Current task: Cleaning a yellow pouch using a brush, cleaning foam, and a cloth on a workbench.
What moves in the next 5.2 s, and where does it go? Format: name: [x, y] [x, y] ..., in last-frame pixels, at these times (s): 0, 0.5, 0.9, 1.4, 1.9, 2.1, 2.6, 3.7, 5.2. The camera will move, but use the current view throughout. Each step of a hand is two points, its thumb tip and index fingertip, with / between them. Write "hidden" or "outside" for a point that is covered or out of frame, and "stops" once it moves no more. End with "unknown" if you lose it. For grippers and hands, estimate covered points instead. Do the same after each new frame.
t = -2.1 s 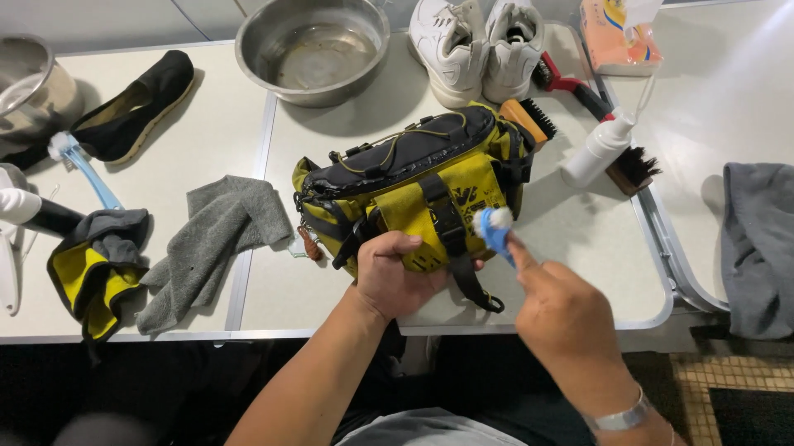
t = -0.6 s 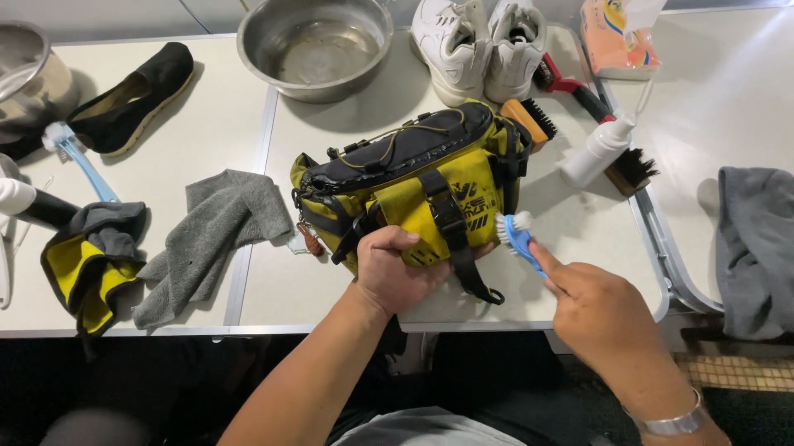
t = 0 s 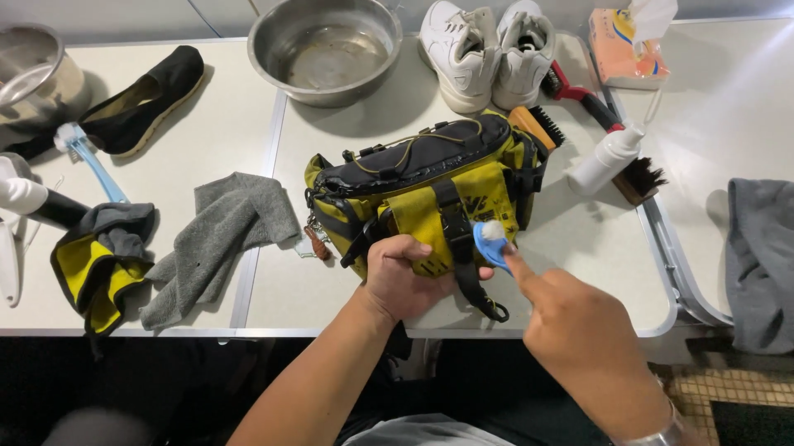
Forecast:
blue double-ended brush: [495, 249] [489, 214] [471, 153] [440, 255] [433, 223] [442, 230] [443, 233] [499, 254] [558, 208]
left hand: [429, 250]/[476, 216] [432, 254]/[474, 213] [433, 259]/[474, 221] [415, 268]/[428, 260] [439, 277]/[445, 262] [447, 279]/[448, 265] [456, 286]/[434, 282] [447, 283]/[446, 272] [375, 233]/[441, 208]
right hand: [549, 305]/[505, 249] [538, 275]/[498, 217] [512, 208]/[481, 156] [498, 323]/[456, 256] [488, 282]/[446, 224] [498, 295]/[454, 231] [493, 299]/[451, 233] [528, 297]/[494, 244] unknown

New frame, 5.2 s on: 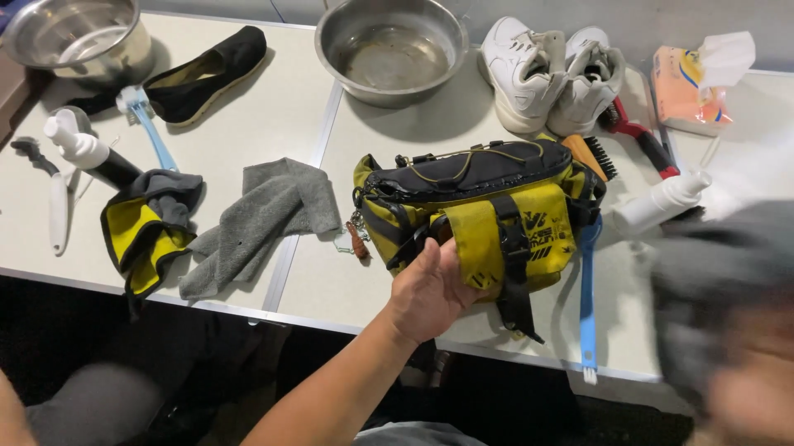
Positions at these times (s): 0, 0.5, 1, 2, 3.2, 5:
yellow and black pouch: [479, 206] [483, 183] [462, 204] [485, 191] [501, 199] [502, 202]
large smooth gray cloth: hidden [579, 292] [640, 263] [648, 263] outside [618, 418]
left hand: [430, 240]/[496, 225] [396, 231]/[506, 231] [476, 208]/[526, 222] [465, 186]/[543, 200] [462, 188]/[532, 198] outside

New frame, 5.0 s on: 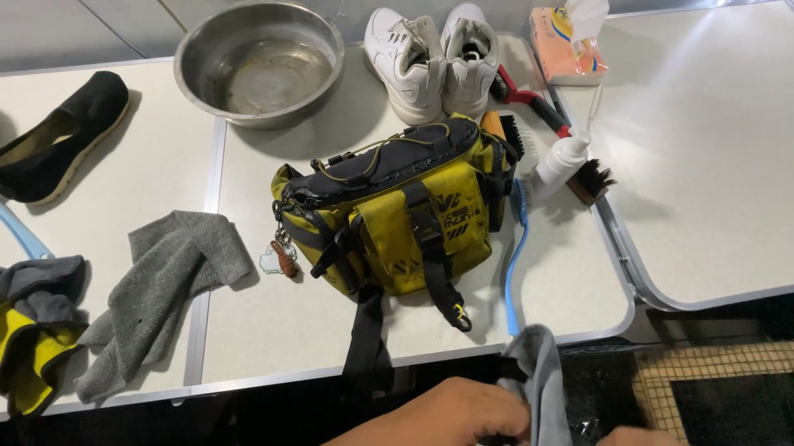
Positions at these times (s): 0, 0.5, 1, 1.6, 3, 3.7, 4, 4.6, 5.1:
yellow and black pouch: [393, 202] [393, 202] [401, 198] [402, 190] stops
blue double-ended brush: [516, 250] [516, 250] [516, 250] [523, 248] [538, 353] [561, 339] [574, 322] [587, 322] [556, 341]
large smooth gray cloth: [541, 390] [550, 424] [604, 353] [665, 275] stops
left hand: outside outside/[543, 420] [424, 314]/[420, 308] [424, 291]/[440, 225] [423, 282]/[438, 215] [426, 279]/[439, 215] stops

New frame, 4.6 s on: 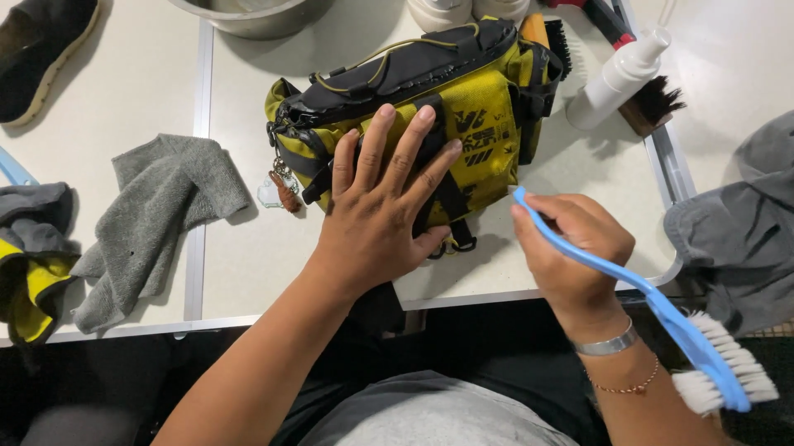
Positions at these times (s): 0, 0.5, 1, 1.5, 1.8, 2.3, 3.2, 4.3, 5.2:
blue double-ended brush: [633, 280] [592, 300] [653, 261] [689, 178] [684, 180] [684, 168] [660, 217] [645, 216] [651, 227]
right hand: [510, 204]/[515, 202] [475, 231]/[481, 225] [511, 205]/[522, 195] [534, 182]/[536, 186] [531, 176]/[532, 183] [538, 167]/[539, 173] [520, 193]/[525, 198] [500, 208]/[503, 211] [499, 206]/[504, 206]

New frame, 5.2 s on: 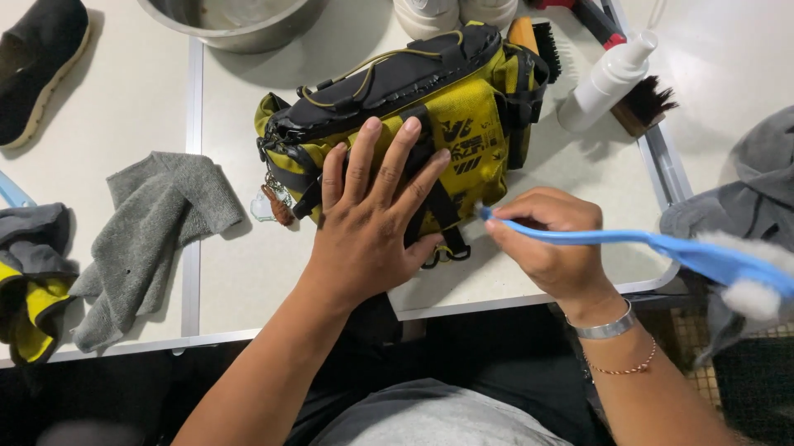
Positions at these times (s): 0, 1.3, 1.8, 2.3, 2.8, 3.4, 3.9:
blue double-ended brush: [639, 237] [645, 230] [640, 235] [655, 256] [646, 235] [652, 255] [659, 221]
right hand: [490, 216]/[495, 215] [492, 215]/[496, 219] [495, 210]/[500, 210] [502, 206]/[505, 211] [500, 206]/[502, 206] [507, 200]/[513, 203] [510, 203]/[512, 212]

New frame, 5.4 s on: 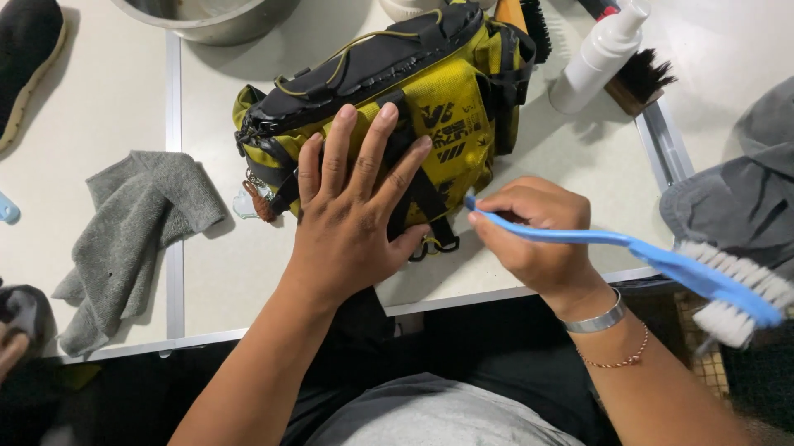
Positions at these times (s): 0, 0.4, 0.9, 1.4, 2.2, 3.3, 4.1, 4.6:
blue double-ended brush: [627, 242] [646, 233] [639, 233] [610, 242] [634, 232] [626, 228] [617, 231] [634, 224]
right hand: [473, 211]/[476, 211] [515, 178]/[515, 178] [502, 183]/[502, 186] [459, 220]/[463, 218] [475, 197]/[479, 190] [471, 202]/[478, 196] [463, 215]/[468, 208] [483, 193]/[487, 189]

